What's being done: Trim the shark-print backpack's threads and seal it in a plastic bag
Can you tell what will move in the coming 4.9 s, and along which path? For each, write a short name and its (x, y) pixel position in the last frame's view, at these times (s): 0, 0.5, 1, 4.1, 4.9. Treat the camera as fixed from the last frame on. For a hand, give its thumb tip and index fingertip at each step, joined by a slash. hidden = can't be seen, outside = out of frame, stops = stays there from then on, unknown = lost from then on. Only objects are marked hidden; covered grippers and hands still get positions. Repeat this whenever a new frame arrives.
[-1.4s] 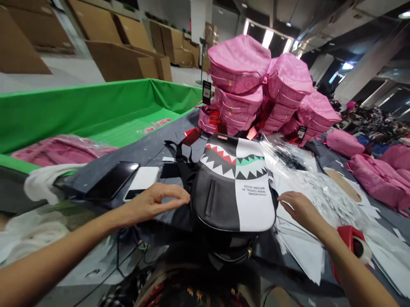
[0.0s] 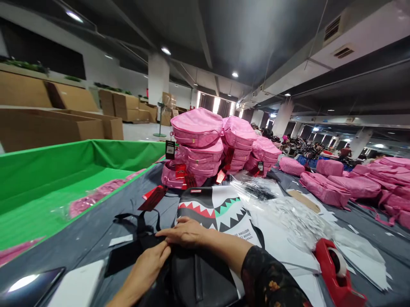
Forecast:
black and white shark-print backpack: (211, 243) (216, 246) (225, 237) (222, 243) (226, 241)
left hand: (168, 246)/(172, 253) outside (266, 292)/(260, 290) outside (203, 274)/(180, 255)
right hand: (169, 240)/(161, 234) (175, 219)/(177, 218) (263, 291)/(256, 280) outside (263, 301)/(260, 295)

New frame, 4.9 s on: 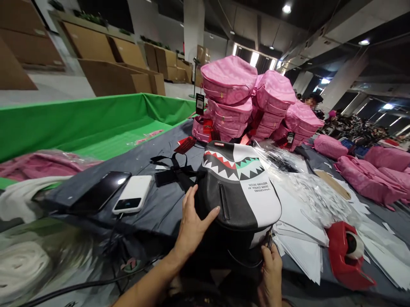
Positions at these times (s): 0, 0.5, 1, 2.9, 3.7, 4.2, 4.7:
black and white shark-print backpack: (238, 192) (240, 194) (237, 199) (238, 197) (214, 168) (238, 184) (247, 189)
left hand: (215, 207)/(198, 188) (211, 211)/(209, 190) (208, 200)/(207, 206) (186, 211)/(198, 205) (207, 194)/(194, 204) (252, 254)/(251, 255) (242, 250)/(228, 255)
right hand: (262, 245)/(260, 240) (267, 250)/(271, 238) (258, 262)/(263, 250) (188, 250)/(192, 252) (221, 221)/(238, 203) (307, 248)/(306, 246) (305, 239)/(307, 249)

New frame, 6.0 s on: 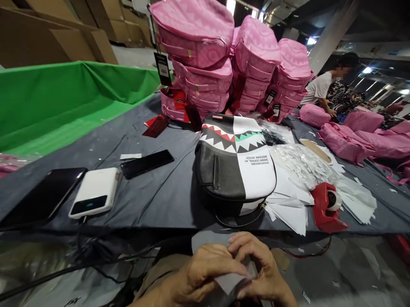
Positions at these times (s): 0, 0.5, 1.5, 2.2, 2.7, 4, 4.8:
black and white shark-print backpack: (235, 164) (235, 164) (235, 164) (235, 164) (238, 165) (250, 155) (239, 164)
translucent white wrapping sheet: (221, 260) (223, 247) (220, 233) (246, 226) (246, 222) (254, 190) (245, 210)
left hand: (230, 292)/(253, 278) (214, 220)/(217, 222) (190, 214)/(199, 209) (228, 230)/(235, 233) (237, 227)/(240, 226) (222, 171)/(221, 183) (222, 214)/(219, 216)
right hand: outside/(239, 267) (245, 235)/(246, 234) (246, 224)/(237, 221) (266, 217)/(268, 220) (262, 222)/(263, 213) (271, 193)/(279, 190) (269, 207)/(266, 212)

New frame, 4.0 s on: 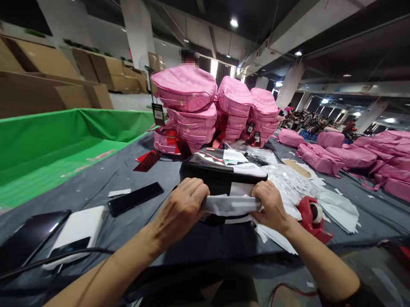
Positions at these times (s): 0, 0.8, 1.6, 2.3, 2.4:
black and white shark-print backpack: (227, 177) (220, 185) stops
translucent white wrapping sheet: (232, 205) (229, 227) (212, 236) (221, 239) (218, 239)
left hand: (205, 192)/(204, 202) (207, 233)/(205, 236) (194, 235)/(197, 231) (205, 240)/(209, 243) (206, 236)/(209, 244)
right hand: (247, 206)/(253, 203) (250, 221)/(248, 227) (232, 230)/(228, 224) (228, 235)/(229, 237) (227, 234)/(227, 233)

